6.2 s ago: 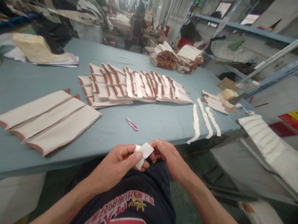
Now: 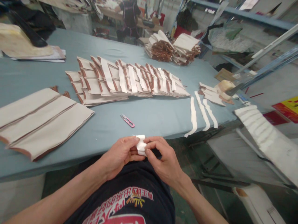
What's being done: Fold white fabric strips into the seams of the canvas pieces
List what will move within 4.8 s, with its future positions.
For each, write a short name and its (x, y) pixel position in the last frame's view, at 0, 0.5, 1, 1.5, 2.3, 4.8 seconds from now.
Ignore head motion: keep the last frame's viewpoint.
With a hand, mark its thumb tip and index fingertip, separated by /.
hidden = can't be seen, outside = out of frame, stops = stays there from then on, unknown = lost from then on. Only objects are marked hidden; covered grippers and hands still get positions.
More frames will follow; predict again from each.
short white fabric strip: hidden hidden hidden (145, 153) (138, 149) (168, 106)
white fabric strip bunch: (141, 146) (139, 148) (139, 155) (143, 167) (142, 164) hidden
left hand: (140, 140)/(146, 143) (147, 157)/(148, 147) (147, 160)/(147, 152) (143, 171)/(145, 176) (144, 169)/(144, 181) unknown
right hand: (148, 149)/(147, 154) (145, 151)/(145, 158) (146, 151)/(146, 158) (154, 121)/(154, 129) (142, 151)/(140, 155) (167, 113)/(167, 111)

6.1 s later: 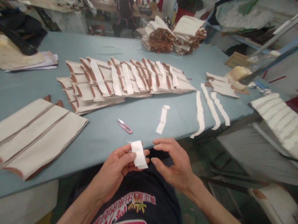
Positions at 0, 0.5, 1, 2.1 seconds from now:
white fabric strip bunch: (139, 154) (138, 155) (135, 160) (136, 175)
left hand: (142, 153)/(144, 148) (142, 155)/(145, 153) (139, 159)/(143, 159) (138, 180)/(146, 185)
right hand: (155, 155)/(155, 150) (143, 161)/(139, 162) (143, 163)/(139, 167) (147, 145)/(146, 150)

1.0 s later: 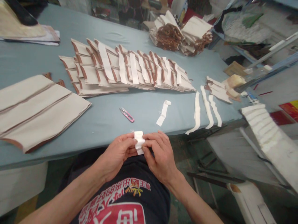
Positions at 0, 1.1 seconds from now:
white fabric strip bunch: (139, 142) (138, 156)
left hand: (144, 141)/(146, 142) (141, 160)/(146, 166)
right hand: (146, 146)/(142, 149) (153, 128)/(150, 134)

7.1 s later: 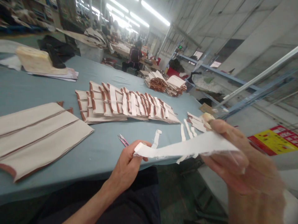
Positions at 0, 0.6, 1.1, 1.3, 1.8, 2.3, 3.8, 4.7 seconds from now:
white fabric strip: (191, 147) (157, 192) (141, 179) (146, 188) (136, 194) (182, 210) (141, 149) (138, 149)
white fabric strip bunch: (139, 150) (146, 181) (140, 181) (140, 183) (130, 187) (99, 184) (133, 164) (119, 183)
left hand: (145, 148)/(152, 151) (148, 173)/(146, 186) (142, 171)/(143, 180) (142, 174)/(139, 185) (140, 181)/(128, 191) (129, 173)/(119, 191) (142, 158)/(140, 169) (130, 174)/(127, 176)
right hand: (220, 134)/(204, 134) (158, 207)/(151, 165) (162, 191)/(142, 154) (146, 190)/(140, 181) (142, 189)/(134, 212) (182, 196)/(176, 214) (144, 132)/(139, 140) (152, 124)/(153, 124)

